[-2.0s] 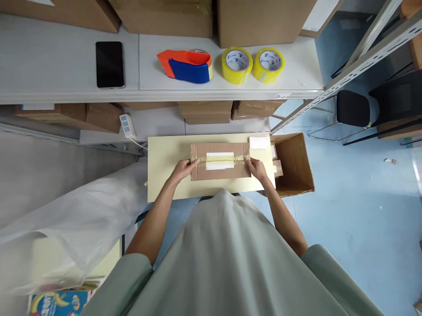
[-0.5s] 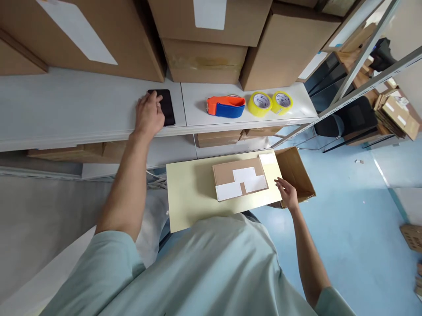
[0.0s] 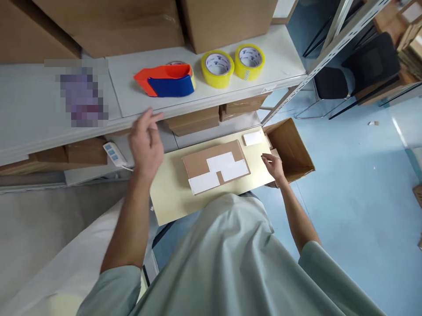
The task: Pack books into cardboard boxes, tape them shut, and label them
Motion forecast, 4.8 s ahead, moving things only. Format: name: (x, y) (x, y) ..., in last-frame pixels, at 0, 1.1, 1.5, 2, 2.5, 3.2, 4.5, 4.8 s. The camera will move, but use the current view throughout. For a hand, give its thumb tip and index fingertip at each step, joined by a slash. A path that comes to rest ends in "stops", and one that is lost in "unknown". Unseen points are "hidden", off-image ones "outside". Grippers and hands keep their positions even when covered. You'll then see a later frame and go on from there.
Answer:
white adhesive label: (253, 138) (253, 138) (252, 136) (258, 133) (276, 128) (286, 142) (234, 160) (211, 169)
left hand: (156, 123)/(154, 108) (244, 147)/(239, 139) (245, 139)/(241, 137) (255, 131)/(253, 131) (256, 143)/(257, 134) (259, 145)/(257, 136) (213, 169)/(217, 172) (196, 186)/(199, 183)
right hand: (261, 156)/(260, 155) (258, 140)/(256, 139) (258, 138)/(256, 139) (250, 139)/(253, 129) (274, 126)/(273, 134) (287, 142)/(284, 144) (245, 155)/(252, 162) (226, 164)/(236, 170)

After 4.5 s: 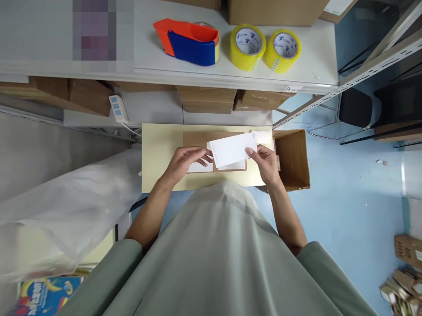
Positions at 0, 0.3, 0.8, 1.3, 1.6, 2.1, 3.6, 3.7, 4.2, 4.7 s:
white adhesive label: (233, 149) (212, 149) (192, 148) (197, 145) (196, 145) (178, 164) (181, 159) (184, 157) (210, 153) (217, 156)
left hand: (209, 151)/(212, 157) (186, 163)/(190, 161) (169, 171)/(169, 172) (174, 169)/(173, 171) (176, 167)/(175, 170) (177, 173)/(178, 176) (139, 142)/(132, 132) (158, 148)/(152, 138) (204, 154)/(196, 153) (207, 155)/(202, 156)
right hand: (246, 149)/(251, 158) (223, 150)/(232, 160) (205, 150)/(215, 161) (210, 146)/(219, 157) (210, 145)/(218, 151) (178, 173)/(177, 172) (190, 163)/(197, 169) (193, 161)/(199, 167) (206, 162)/(208, 167) (234, 154)/(235, 158)

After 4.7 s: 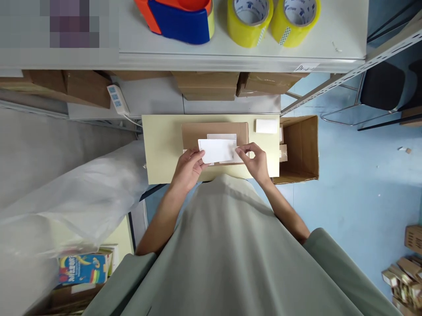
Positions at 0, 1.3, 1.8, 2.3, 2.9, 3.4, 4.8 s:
white adhesive label: (217, 151) (217, 145) (217, 141) stops
left hand: (205, 151)/(201, 151) (207, 145)/(196, 143) (205, 139)/(202, 136) unknown
right hand: (235, 149)/(237, 152) (230, 140)/(234, 147) (232, 139)/(232, 143) (233, 140)/(232, 142) (227, 138)/(227, 141) (214, 144)/(214, 147) (210, 142)/(213, 150)

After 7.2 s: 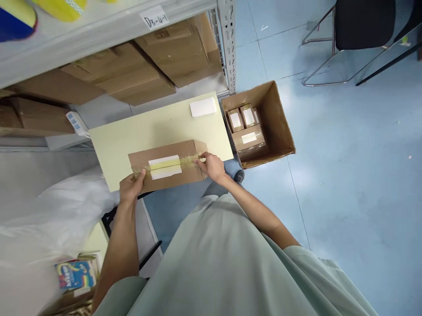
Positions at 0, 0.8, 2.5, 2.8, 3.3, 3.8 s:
taped cardboard box with white labels: (167, 165) (265, 139) (246, 110) stops
right hand: (193, 159)/(198, 157) (298, 132)/(291, 138) (259, 114)/(259, 114) (269, 129)/(268, 132) (267, 147)/(261, 149) (212, 193)/(213, 186)

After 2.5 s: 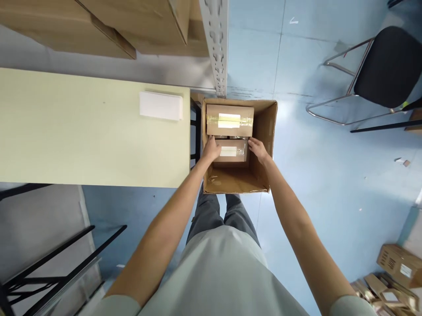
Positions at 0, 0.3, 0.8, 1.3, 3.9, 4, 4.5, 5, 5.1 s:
right hand: (245, 139)/(246, 137) (248, 167)/(246, 166) (228, 211)/(225, 198) (93, 298)/(118, 261) unknown

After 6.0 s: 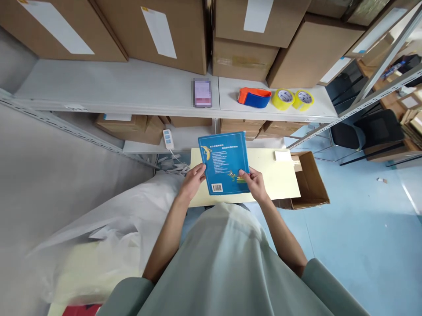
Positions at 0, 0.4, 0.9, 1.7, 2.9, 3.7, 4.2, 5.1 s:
blue book with banana cover: (225, 163) (229, 159) (241, 159) (250, 159) (248, 147) (251, 156) (249, 154) (270, 164)
left hand: (209, 164)/(209, 165) (214, 164)/(215, 164) (245, 162)/(241, 163) (239, 165)/(230, 160) (233, 154)/(221, 154) (235, 150)/(227, 162) (235, 151)/(229, 160) (276, 177)/(278, 178)
right hand: (239, 169)/(242, 178) (245, 163)/(246, 171) (250, 161)/(246, 157) (271, 156)/(260, 158) (268, 152)/(264, 144) (270, 149)/(271, 160) (271, 151)/(268, 163) (258, 167)/(258, 170)

